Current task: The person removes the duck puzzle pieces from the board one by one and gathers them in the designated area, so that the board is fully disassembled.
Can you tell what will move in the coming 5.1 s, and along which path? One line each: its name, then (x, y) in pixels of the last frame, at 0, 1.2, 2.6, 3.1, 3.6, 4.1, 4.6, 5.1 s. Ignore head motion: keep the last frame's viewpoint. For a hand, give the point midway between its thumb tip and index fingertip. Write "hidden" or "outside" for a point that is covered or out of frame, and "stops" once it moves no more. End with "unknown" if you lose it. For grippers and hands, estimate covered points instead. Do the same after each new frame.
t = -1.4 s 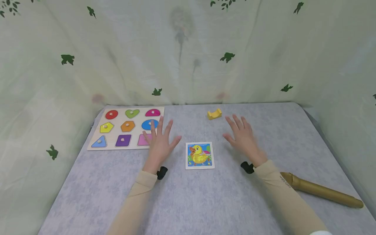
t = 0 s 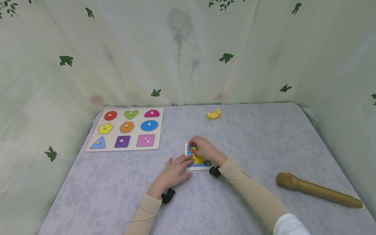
blue corner puzzle piece with duck beak: (191, 149) (190, 147) (218, 143) stops
puzzle piece with duck head: (196, 149) (196, 149) (196, 149) (196, 149) (198, 149) (197, 149) (198, 148) (207, 141)
right hand: (185, 150) (183, 146) (211, 142) (199, 144) (192, 150) (193, 150) (192, 147) (203, 137)

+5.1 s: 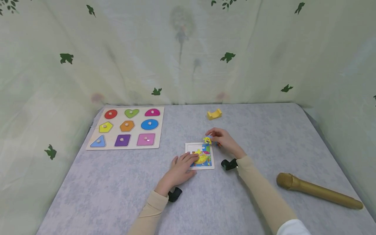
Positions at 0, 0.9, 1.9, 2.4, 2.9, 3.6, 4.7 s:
puzzle piece with duck head: (208, 140) (227, 143) stops
blue and green corner puzzle piece: (207, 148) (207, 148) (207, 148) (207, 148) (205, 147) (240, 142) (237, 143)
right hand: (203, 136) (223, 141) (200, 150) (201, 151) (199, 145) (234, 141) (232, 140)

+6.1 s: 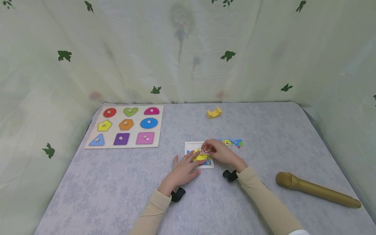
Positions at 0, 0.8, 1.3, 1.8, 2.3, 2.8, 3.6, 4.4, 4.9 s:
pink puzzle piece with duck tail: (206, 153) (235, 150) (238, 152) stops
yellow puzzle piece with duck body: (199, 155) (199, 155) (199, 155) (199, 155) (199, 155) (199, 155) (208, 152) (229, 152) (229, 152)
right hand: (201, 152) (229, 147) (232, 150) (226, 148) (199, 152) (195, 152) (202, 146) (224, 147) (222, 146)

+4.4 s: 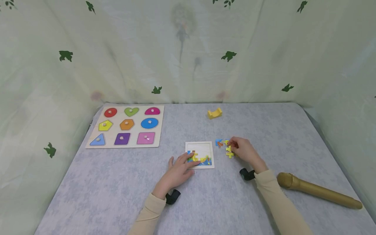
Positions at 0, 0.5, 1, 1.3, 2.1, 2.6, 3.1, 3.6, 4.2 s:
blue edge puzzle piece with duck chest: (191, 153) (191, 153) (191, 153) (191, 153) (192, 154) (198, 152) (219, 151) stops
right hand: (224, 147) (223, 146) (198, 151) (191, 154) (188, 153) (194, 148) (214, 146) stops

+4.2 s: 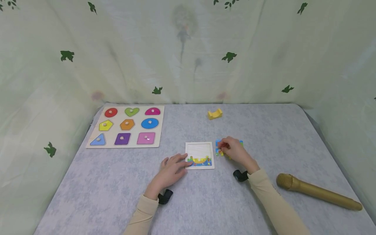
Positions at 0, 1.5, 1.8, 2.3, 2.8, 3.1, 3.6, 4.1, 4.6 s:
blue and yellow corner puzzle piece: (208, 162) (207, 162) (207, 161) (229, 160) (239, 164) stops
left hand: (183, 166) (195, 171) (195, 171) (195, 171) (194, 171) (195, 171) (192, 172) (185, 171) (185, 172)
right hand: (215, 149) (201, 162) (201, 161) (224, 156) (234, 161) (233, 162) (234, 163) (212, 160) (196, 161)

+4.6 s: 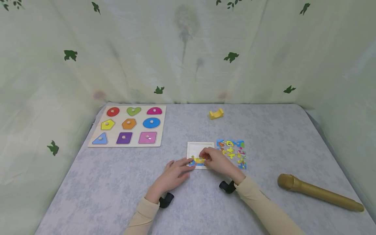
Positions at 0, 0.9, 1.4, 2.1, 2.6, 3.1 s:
puzzle piece with duck belly and water: (200, 162) (223, 161) (232, 163) stops
right hand: (198, 160) (217, 157) (226, 159) (215, 157) (190, 159) (189, 158)

